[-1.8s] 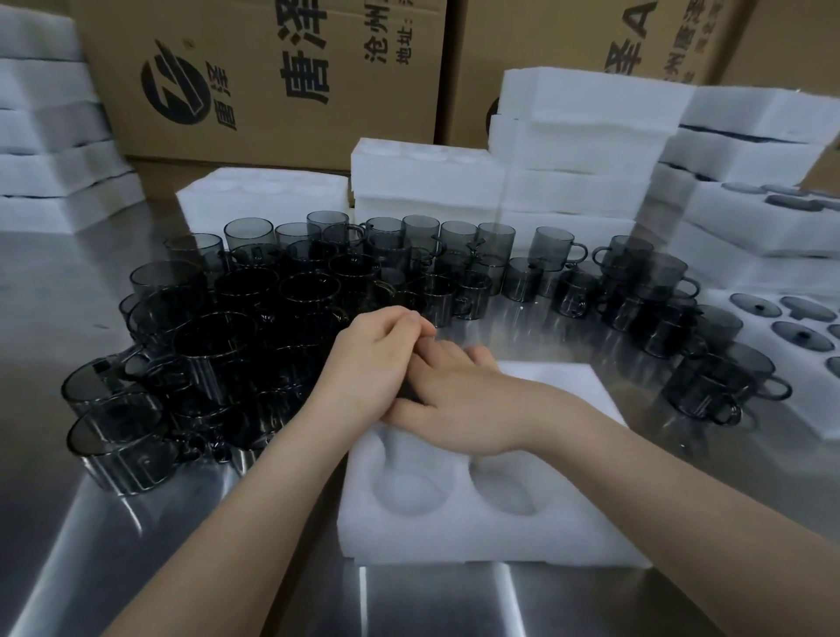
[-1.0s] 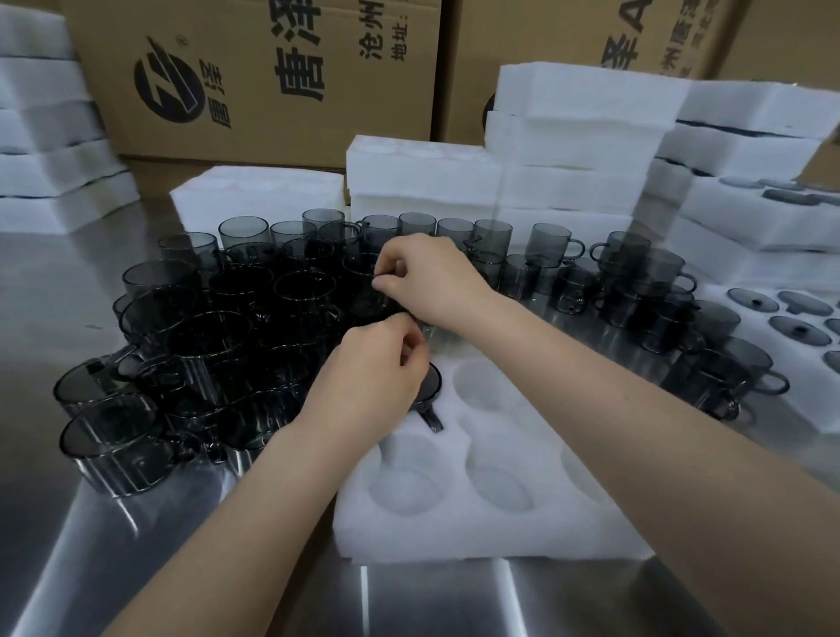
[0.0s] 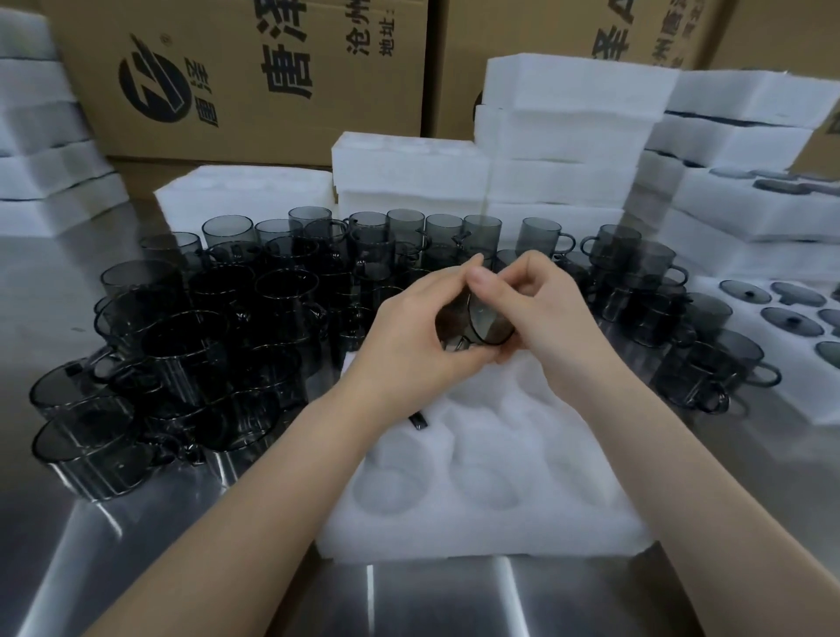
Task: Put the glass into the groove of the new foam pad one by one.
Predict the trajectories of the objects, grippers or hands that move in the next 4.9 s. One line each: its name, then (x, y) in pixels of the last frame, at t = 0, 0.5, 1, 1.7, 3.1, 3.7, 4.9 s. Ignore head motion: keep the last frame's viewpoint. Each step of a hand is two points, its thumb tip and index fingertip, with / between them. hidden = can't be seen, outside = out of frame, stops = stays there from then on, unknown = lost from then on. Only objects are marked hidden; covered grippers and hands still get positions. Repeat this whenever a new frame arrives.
smoky gray glass mug: (475, 315) (446, 289) (472, 308) (472, 329) (439, 282) (443, 287) (465, 310)
left hand: (493, 350)/(488, 262) (479, 333)/(439, 244) (507, 345)/(482, 271) (490, 369)/(489, 283) (466, 326)/(432, 268) (443, 273)/(441, 275) (497, 349)/(478, 257)
right hand: (466, 270)/(497, 291) (466, 316)/(465, 274) (509, 243)/(492, 280) (477, 276)/(500, 292) (466, 293)/(473, 319) (483, 274)/(465, 297) (487, 266)/(449, 278)

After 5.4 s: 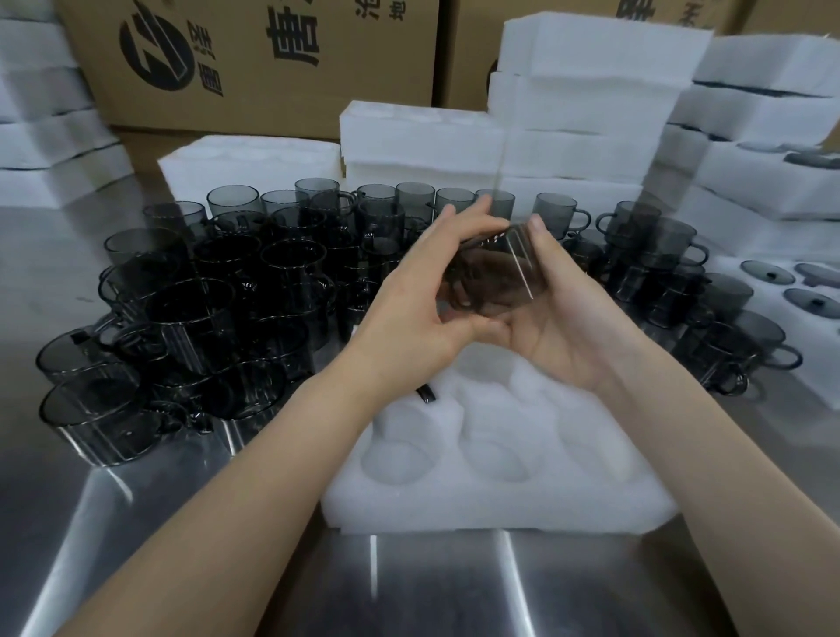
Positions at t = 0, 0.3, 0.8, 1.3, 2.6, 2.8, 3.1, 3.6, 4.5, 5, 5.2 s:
smoky gray glass mug: (496, 273) (483, 276) (504, 268) (496, 280) (490, 319) (486, 341) (478, 347) (462, 359) (469, 353) stops
smoky gray glass mug: (294, 269) (294, 269) (294, 269) (294, 269) (294, 269) (294, 269) (294, 269) (294, 269) (294, 269) (363, 230) (451, 235)
left hand: (489, 326)/(504, 227) (510, 314)/(490, 223) (507, 318)/(510, 223) (513, 329)/(492, 212) (428, 241)/(429, 270) (444, 273)/(440, 300) (444, 286)/(446, 306) (432, 270)/(443, 295) unknown
right hand: (522, 217)/(455, 234) (517, 230)/(461, 261) (518, 218)/(450, 241) (517, 235)/(471, 229) (477, 257)/(481, 277) (468, 274)/(481, 302) (455, 282)/(472, 313) (454, 313)/(450, 317) (301, 276)/(291, 249) (368, 224)/(383, 232) (457, 237)/(479, 250)

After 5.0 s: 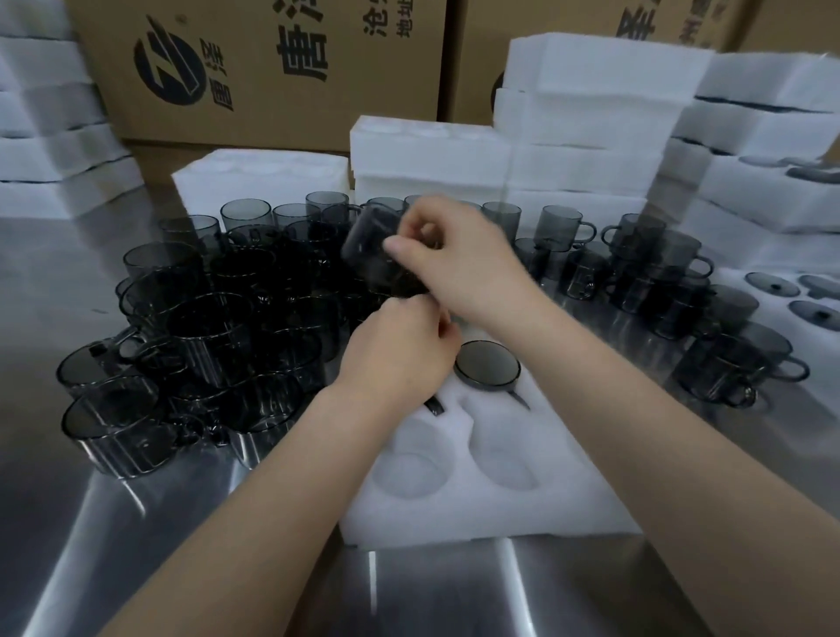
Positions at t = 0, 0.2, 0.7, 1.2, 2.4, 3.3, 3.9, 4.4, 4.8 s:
smoky gray glass mug: (378, 246) (464, 251) (485, 288) (493, 303) (496, 304) (479, 290) (490, 290) stops
left hand: (454, 318)/(440, 329) (467, 315)/(436, 305) (483, 338)/(469, 245) (503, 337)/(489, 251) (506, 343)/(501, 261) (505, 334)/(478, 230) (517, 334)/(510, 255) (514, 331)/(497, 262) (516, 327)/(497, 257)
right hand: (383, 240)/(398, 247) (470, 253)/(492, 265) (470, 304)/(495, 264) (470, 293)/(501, 272) (485, 262)/(512, 280) (506, 284)/(500, 256) (525, 252)/(510, 263) (497, 288)/(505, 267) (536, 242)/(514, 260)

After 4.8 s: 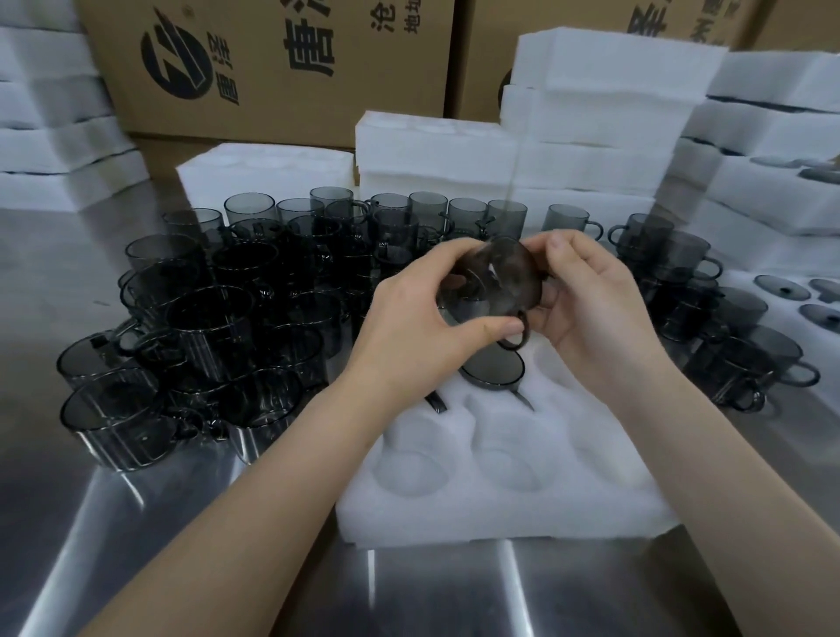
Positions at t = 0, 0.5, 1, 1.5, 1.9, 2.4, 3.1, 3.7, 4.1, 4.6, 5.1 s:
smoky gray glass mug: (491, 285) (458, 261) (449, 262) (455, 289) (461, 293) (463, 284) (440, 277) (487, 291) (499, 280) (510, 275) (500, 278)
left hand: (520, 325)/(502, 253) (507, 297)/(447, 231) (486, 281)/(460, 223) (441, 236)/(463, 278) (485, 261)/(490, 263) (499, 312)/(478, 232) (449, 250)/(450, 227) (475, 261)/(493, 233) (520, 327)/(500, 237) (507, 323)/(498, 226) (510, 322)/(494, 229)
right hand: (542, 239)/(520, 257) (495, 275)/(493, 307) (505, 268)/(495, 308) (493, 290)/(470, 283) (513, 247)/(506, 311) (492, 262)/(502, 343) (490, 297)/(475, 297) (507, 255)/(454, 266) (535, 236)/(488, 233) (535, 225)/(464, 249) (536, 233)/(476, 265)

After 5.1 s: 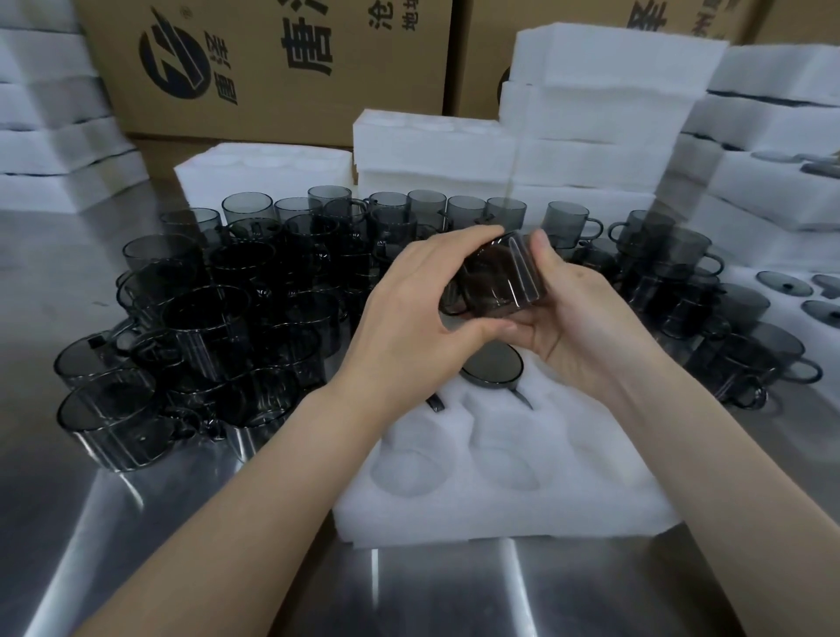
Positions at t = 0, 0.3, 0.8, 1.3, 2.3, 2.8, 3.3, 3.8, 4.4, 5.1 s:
smoky gray glass mug: (497, 276) (502, 277) (501, 280) (505, 279) (473, 278) (572, 333) (569, 354) (564, 358) (559, 362) (559, 362)
smoky gray glass mug: (392, 240) (392, 240) (392, 240) (392, 240) (392, 240) (392, 240) (392, 240) (392, 240) (392, 240) (442, 234)
left hand: (508, 320)/(491, 226) (500, 324)/(498, 228) (521, 329)/(499, 220) (520, 332)/(508, 214) (414, 234)/(455, 248) (438, 267)/(458, 297) (445, 277)/(465, 304) (447, 278)/(465, 309) (465, 302)/(461, 334) (452, 296)/(444, 283)
right hand: (533, 230)/(474, 263) (535, 230)/(483, 247) (528, 240)/(475, 250) (535, 235)/(486, 246) (475, 290)/(489, 218) (541, 289)/(561, 300) (530, 342)/(540, 342) (496, 343)/(513, 309) (431, 232)/(410, 193) (459, 230)/(463, 232)

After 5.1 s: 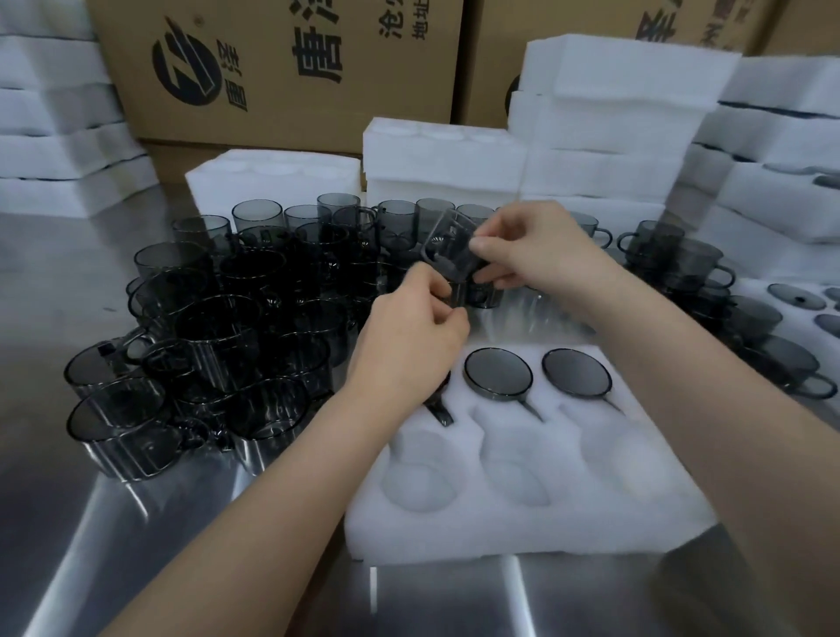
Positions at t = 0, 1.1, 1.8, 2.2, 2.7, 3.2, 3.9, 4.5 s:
smoky gray glass mug: (454, 246) (498, 300) (488, 278) (492, 290) (498, 300) (481, 250) (501, 306) (492, 278)
left hand: (462, 307)/(454, 294) (495, 338)/(492, 256) (483, 325)/(474, 251) (497, 331)/(481, 257) (500, 349)/(486, 270) (490, 284)/(464, 225) (490, 352)/(502, 253) (492, 327)/(488, 250)
right hand: (469, 240)/(473, 242) (472, 326)/(509, 281) (522, 279)/(490, 240) (478, 323)/(505, 269) (520, 252)/(514, 275) (523, 255)/(484, 238) (500, 285)/(520, 281) (532, 285)/(488, 241)

